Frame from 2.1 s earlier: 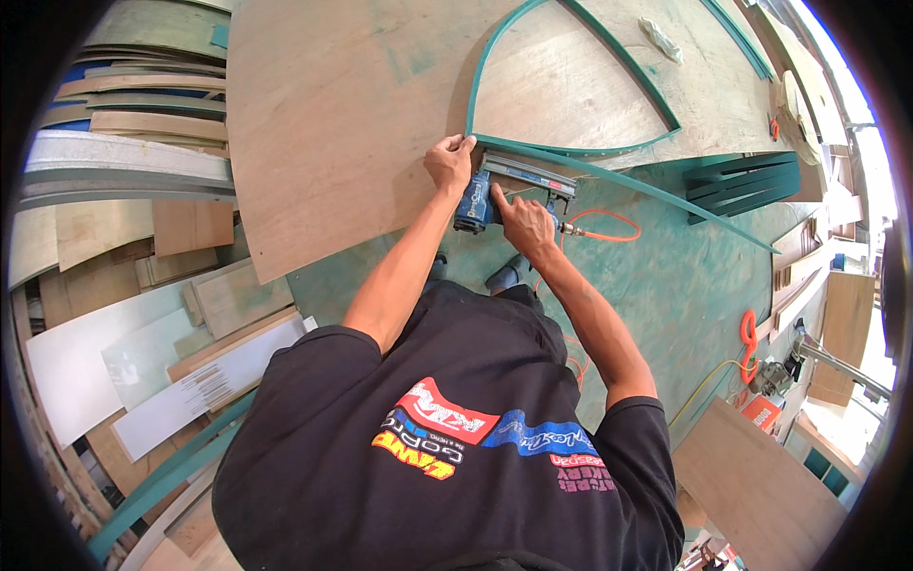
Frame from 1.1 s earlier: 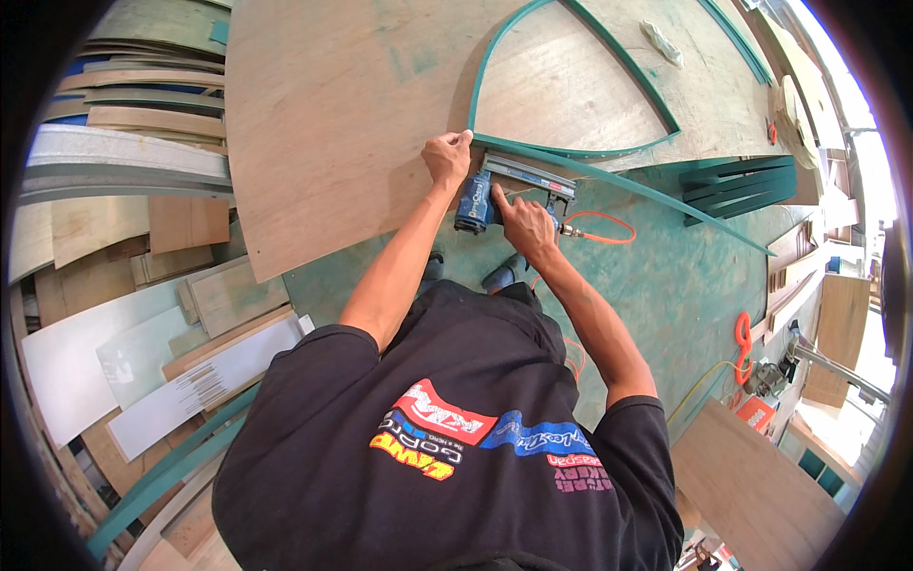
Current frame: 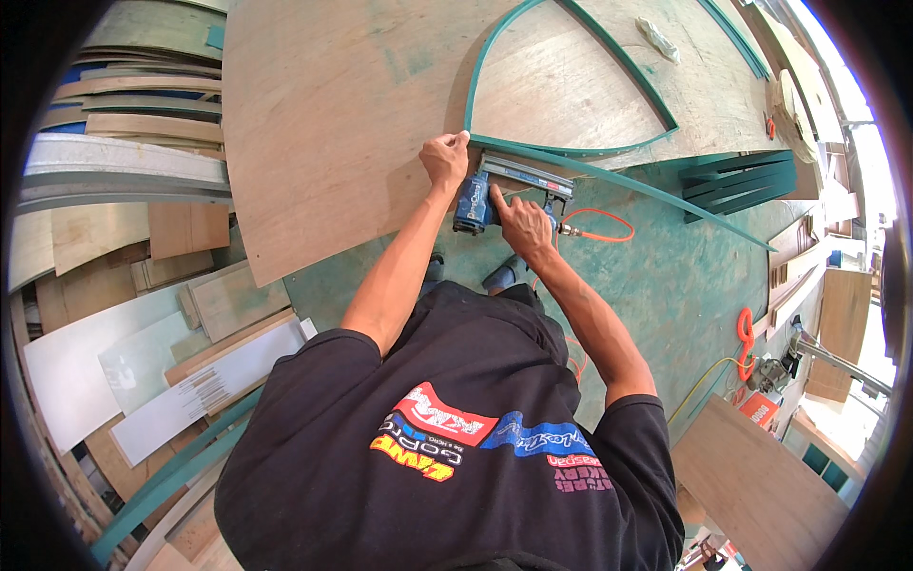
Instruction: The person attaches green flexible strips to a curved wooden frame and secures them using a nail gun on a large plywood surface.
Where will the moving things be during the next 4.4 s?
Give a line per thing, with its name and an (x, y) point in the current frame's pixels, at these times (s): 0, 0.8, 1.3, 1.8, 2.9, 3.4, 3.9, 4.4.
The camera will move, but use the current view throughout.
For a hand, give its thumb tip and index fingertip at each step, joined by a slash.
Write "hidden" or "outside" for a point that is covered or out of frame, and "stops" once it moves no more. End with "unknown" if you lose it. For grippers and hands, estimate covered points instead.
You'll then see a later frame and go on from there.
left hand: (466, 131)/(459, 142) (465, 130)/(459, 140) (467, 126)/(462, 134) (456, 124)/(459, 129) (476, 186)/(455, 180) stops

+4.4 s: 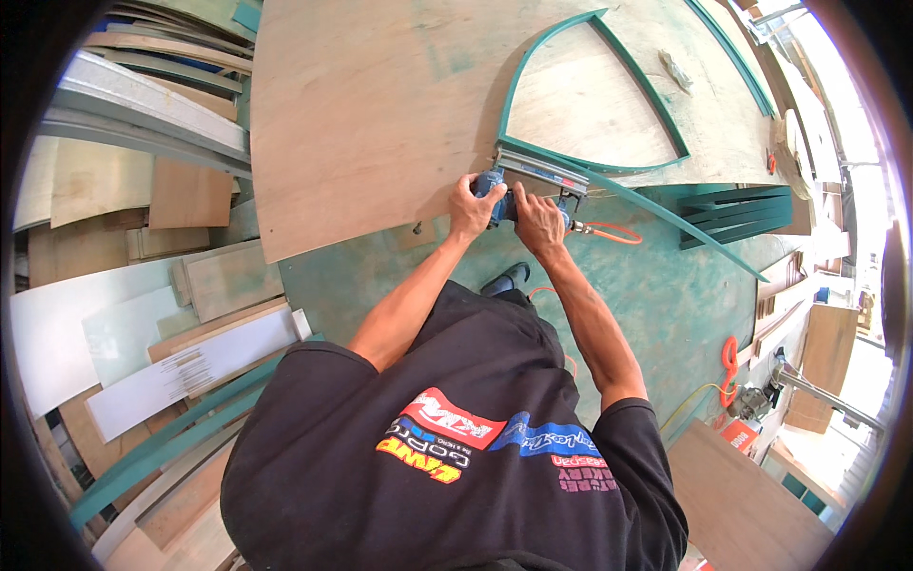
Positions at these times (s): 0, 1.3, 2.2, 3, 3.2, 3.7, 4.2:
blue pneumatic nail gun: (519, 190) (583, 314) (585, 324) (608, 313) (626, 297) (587, 225) (582, 222)
curved green wooden frame: (589, 96) (589, 96) (599, 109) (596, 114) (588, 105) (571, 91) (582, 99)
long green flexible strip: (635, 197) (638, 202) (633, 201) (641, 174) (628, 169) (588, 155) (586, 160)
left hand: (504, 186)/(479, 179) (614, 202)/(632, 186) (621, 191)/(642, 166) (616, 175)/(626, 162) (616, 173)/(620, 154) (618, 161)/(621, 146) (644, 170)/(644, 155)
right hand: (524, 208)/(520, 187) (569, 318)/(573, 319) (575, 328)/(579, 329) (602, 313)/(605, 315) (627, 293)/(622, 296) (601, 228)/(585, 218) (593, 223)/(577, 213)

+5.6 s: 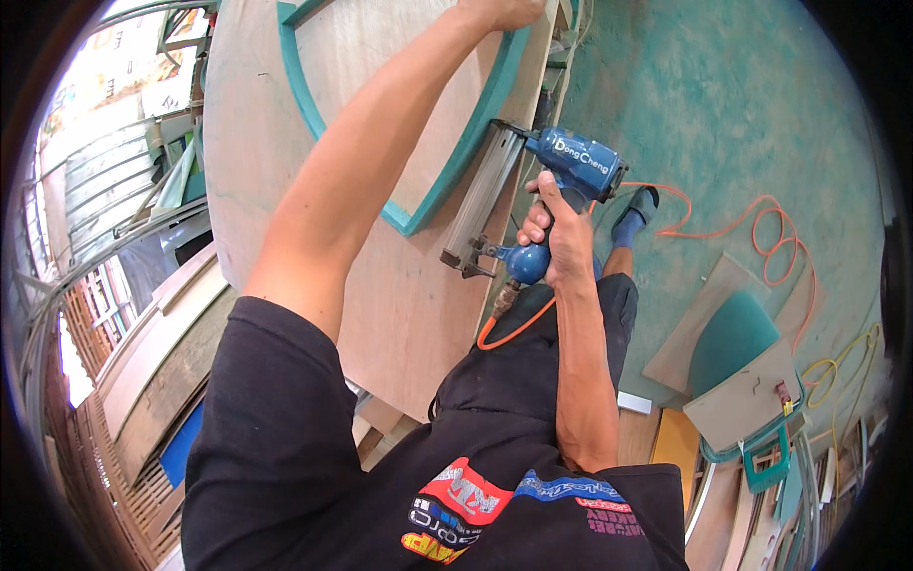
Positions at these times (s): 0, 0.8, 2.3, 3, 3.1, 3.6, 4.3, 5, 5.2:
blue pneumatic nail gun: (546, 186) (558, 135) (566, 120) (564, 127) (561, 125) (569, 53) (573, 43) stops
curved green wooden frame: (392, 83) (391, 66) (392, 69) (389, 65) (390, 61) (385, 56) (383, 51) stops
long green flexible strip: (501, 79) (499, 35) (487, 35) (483, 34) (484, 29) (484, 9) (481, 9) (489, 17) (492, 18)
right hand: (545, 176)/(532, 188) (555, 125)/(539, 139) (561, 108)/(549, 127) (559, 114)/(546, 135) (560, 114)/(546, 134) (570, 38)/(558, 59) (570, 28)/(561, 50) stops

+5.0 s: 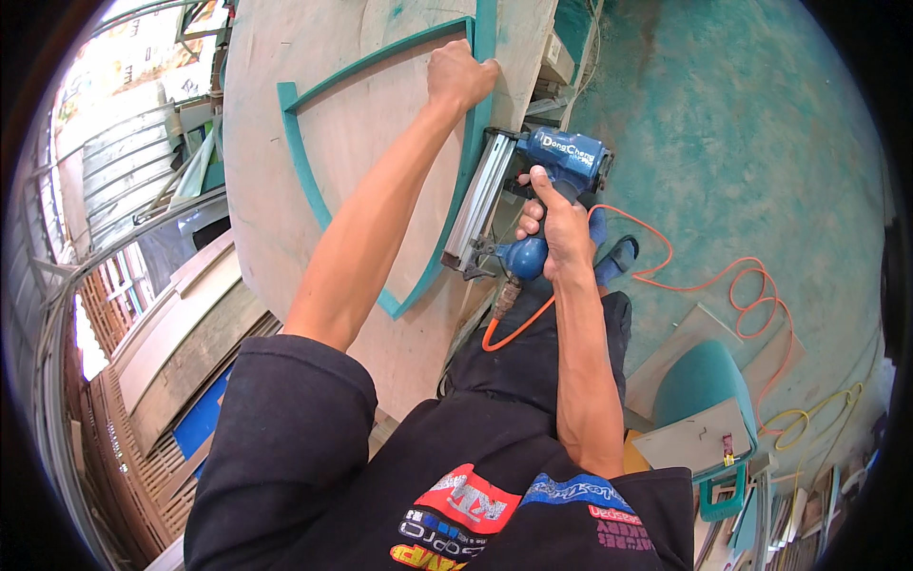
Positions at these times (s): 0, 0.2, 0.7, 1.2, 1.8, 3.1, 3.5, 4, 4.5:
blue pneumatic nail gun: (536, 180) (539, 179) (539, 182) (537, 184) (683, 228) (555, 83) stops
curved green wooden frame: (385, 147) (385, 147) (384, 148) (380, 146) (385, 148) (382, 176) (381, 180) (389, 173) (386, 174)
long green flexible strip: (479, 114) (482, 116) (483, 119) (479, 115) (481, 101) (476, 59) (477, 62) (481, 57) (482, 56)
left hand: (494, 61)/(474, 62) (496, 61)/(477, 64) (498, 61)/(474, 64) (495, 59)/(468, 62) (493, 62)/(472, 59) (480, 30)/(469, 23) (482, 32)/(466, 17) (488, 28)/(469, 13) (489, 25)/(467, 8)
right hand: (537, 168)/(526, 183) (537, 169)/(527, 184) (535, 172)/(528, 187) (533, 173)/(525, 192) (709, 209)/(686, 208) (561, 64)/(547, 88) (556, 60)/(543, 81) (551, 72)/(549, 93) (549, 72)/(546, 93)

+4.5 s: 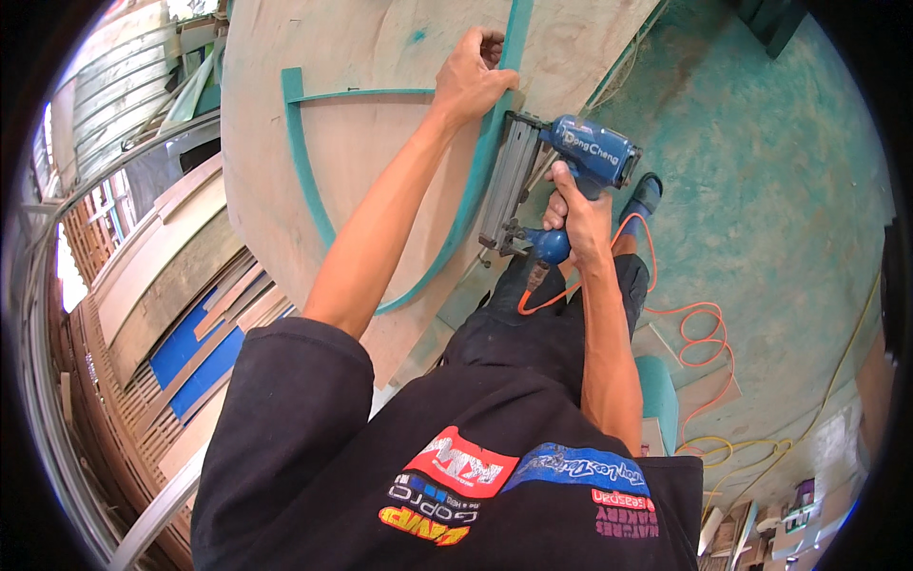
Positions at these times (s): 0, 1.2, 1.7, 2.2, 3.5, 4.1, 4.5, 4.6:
blue pneumatic nail gun: (561, 171) (578, 180) (813, 258) (862, 225) hidden hidden hidden hidden
curved green wooden frame: (385, 178) (359, 167) stops
long green flexible strip: (501, 107) (508, 88) outside stops
left hand: (517, 77)/(500, 44) (522, 54)/(467, 12) (647, 104)/(599, 36) (812, 238)/(836, 176) unknown
right hand: (557, 164)/(549, 175) (586, 173)/(572, 178) (832, 257)/(816, 247) (872, 229)/(861, 215) unknown

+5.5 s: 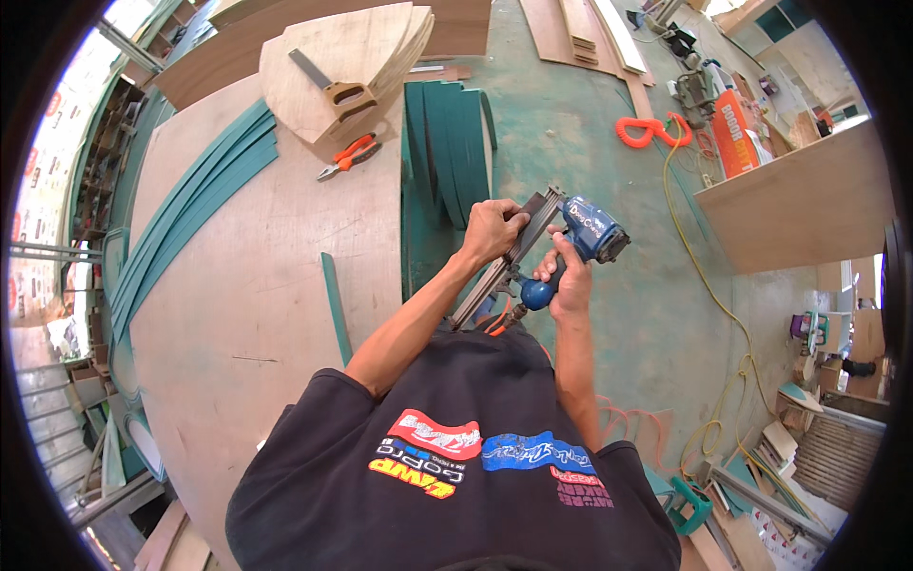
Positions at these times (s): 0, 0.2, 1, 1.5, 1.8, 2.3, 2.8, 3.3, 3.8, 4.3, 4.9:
blue pneumatic nail gun: (559, 243) (560, 247) (562, 254) (566, 251) (575, 260) (568, 257) (548, 262) (536, 334) (482, 426) (444, 477) (420, 480)
curved green wooden frame: (327, 516) (327, 516) (327, 516) (327, 516) (327, 516) (327, 516) (327, 516) (327, 516) (327, 516) (340, 525) (353, 529)
long green flexible strip: (335, 307) (335, 307) (335, 307) (335, 307) (335, 307) (335, 307) (335, 307) (335, 307) (335, 307) (367, 452) (370, 455)
strip of brad nails: (531, 208) (540, 212) (528, 237) hidden hidden hidden hidden hidden hidden hidden hidden
left hand: (525, 215)/(521, 215) (533, 217)/(528, 216) (552, 225)/(542, 234) (542, 204)/(525, 218) (422, 204)/(439, 227) (414, 200)/(442, 212) (458, 212)/(465, 222) (377, 305)/(381, 314) (301, 470)/(304, 467) (369, 457)/(343, 469) (367, 448)/(337, 430)
right hand: (560, 235)/(551, 230) (560, 238)/(552, 233) (574, 243)/(561, 240) (587, 241)/(569, 238) (599, 249)/(581, 243) (578, 252)/(568, 243) (550, 265)/(544, 256) (538, 332)/(530, 326) (492, 416)/(474, 425) (437, 467)/(434, 478) (419, 476)/(417, 483)

